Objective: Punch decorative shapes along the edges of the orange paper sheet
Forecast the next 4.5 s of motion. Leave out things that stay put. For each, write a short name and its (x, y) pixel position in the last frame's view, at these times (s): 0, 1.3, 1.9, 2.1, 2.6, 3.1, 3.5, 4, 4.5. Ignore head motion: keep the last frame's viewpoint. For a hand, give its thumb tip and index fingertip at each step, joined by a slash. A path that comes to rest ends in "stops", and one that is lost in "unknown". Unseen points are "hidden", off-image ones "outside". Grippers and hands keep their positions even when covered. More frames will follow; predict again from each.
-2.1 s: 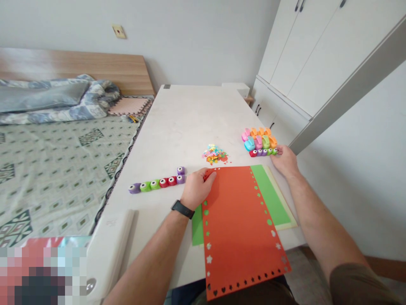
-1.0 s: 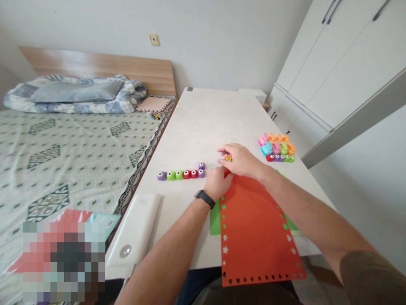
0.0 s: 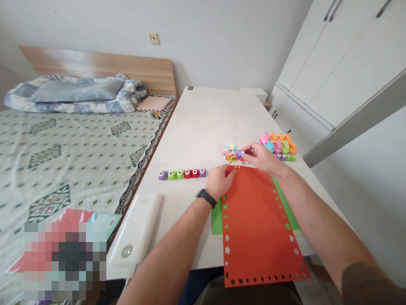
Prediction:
orange paper sheet: (258, 216) (258, 219) (253, 220) (251, 220) (250, 221) (249, 222) (249, 223) (248, 224) (247, 229)
small purple craft punch: (240, 155) (246, 163) (246, 167) (247, 167) (247, 168) stops
left hand: (235, 171)/(232, 177) (237, 170)/(232, 177) (238, 169)/(235, 174) (238, 170)/(237, 175) (240, 170)/(237, 176) (240, 170)/(237, 176) (241, 170)/(237, 177) (244, 172)/(240, 174) (249, 177)/(241, 167)
right hand: (240, 156)/(241, 153) (250, 168)/(246, 159) (249, 173)/(244, 163) (249, 173)/(244, 164) (247, 174)/(242, 164) (248, 174)/(244, 168) (249, 175)/(244, 170) stops

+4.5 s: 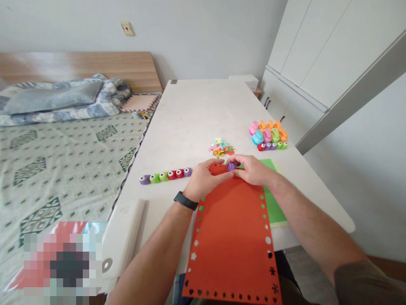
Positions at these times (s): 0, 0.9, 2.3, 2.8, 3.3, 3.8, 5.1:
small purple craft punch: (232, 167) (230, 168) (239, 151) (238, 152) (237, 152) (237, 152) (251, 140)
left hand: (233, 173)/(225, 162) (234, 174)/(229, 167) (225, 169)/(223, 175) stops
right hand: (232, 173)/(228, 169) (232, 174)/(226, 171) (244, 144)/(236, 153) (242, 144)/(236, 154) (240, 146)/(236, 153) (240, 146)/(235, 153) (250, 142)/(254, 136)

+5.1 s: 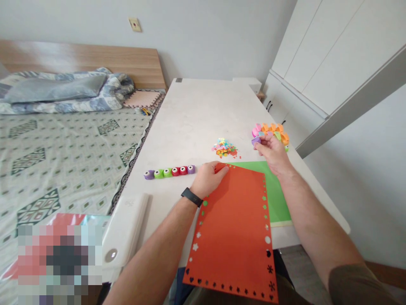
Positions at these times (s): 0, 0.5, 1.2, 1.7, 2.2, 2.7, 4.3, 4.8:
orange paper sheet: (233, 223) (234, 224) (233, 224) (234, 224) (233, 226) (236, 222) hidden (243, 233)
small purple craft punch: (256, 141) (295, 149) (293, 148) stops
small purple craft punch: (149, 175) (149, 175) (149, 175) (149, 175) (149, 175) (149, 175) (149, 175) (162, 163)
right hand: (255, 143)/(258, 138) (293, 151)/(294, 146) (291, 151)/(295, 145) (296, 146)/(302, 138) (230, 154)/(229, 142) (251, 176)/(253, 165) (142, 176)/(147, 165) (146, 177)/(144, 176)

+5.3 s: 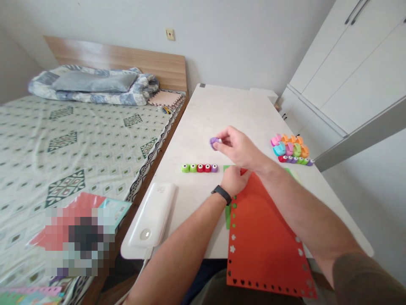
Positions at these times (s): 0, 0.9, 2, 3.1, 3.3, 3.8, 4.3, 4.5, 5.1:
orange paper sheet: (265, 227) (265, 221) (264, 220) (264, 218) (264, 218) (263, 218) (262, 218) (262, 217) (264, 221)
small purple craft punch: (215, 143) (264, 166) (263, 168) (265, 168) (266, 169) stops
left hand: (250, 170)/(248, 174) (254, 170)/(248, 177) (255, 169)/(249, 177) (255, 168)/(251, 174) (256, 168)/(251, 174) (256, 169)/(251, 175) (257, 169)/(252, 175) (259, 170)/(254, 174) (264, 175)/(258, 161)
right hand: (213, 146)/(216, 141) (263, 173)/(259, 163) (262, 174)/(258, 163) (266, 174)/(259, 165) (266, 175)/(260, 165) (265, 176)/(261, 167) (266, 176)/(262, 170) stops

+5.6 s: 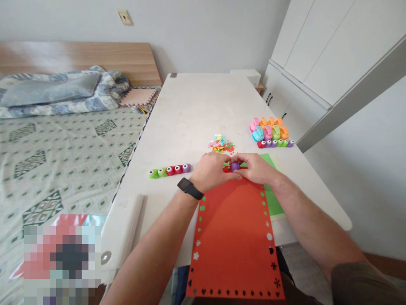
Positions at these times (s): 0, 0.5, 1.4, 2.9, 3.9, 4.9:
small purple craft punch: (235, 167) (235, 167) (235, 165) (242, 148) (240, 147) (237, 149)
left hand: (240, 176)/(234, 165) (241, 177)/(233, 166) (228, 173)/(227, 164) (224, 173)/(224, 173) stops
right hand: (236, 173)/(233, 169) (235, 173)/(231, 168) (234, 173)/(231, 166) (247, 140)/(237, 150) (236, 148)/(238, 145) (234, 146)/(238, 145)

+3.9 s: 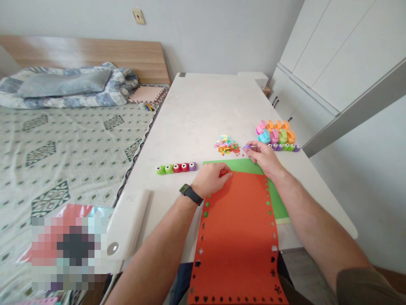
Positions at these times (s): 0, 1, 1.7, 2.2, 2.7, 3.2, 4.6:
small purple craft punch: (247, 148) (244, 150) (243, 147) (241, 148) (243, 145) (245, 154) (272, 151)
right hand: (244, 150)/(246, 146) (242, 147)/(245, 147) (244, 142)/(244, 149) (237, 143)/(243, 146) (240, 140)/(245, 145) (244, 153)/(243, 154) (272, 154)/(273, 151)

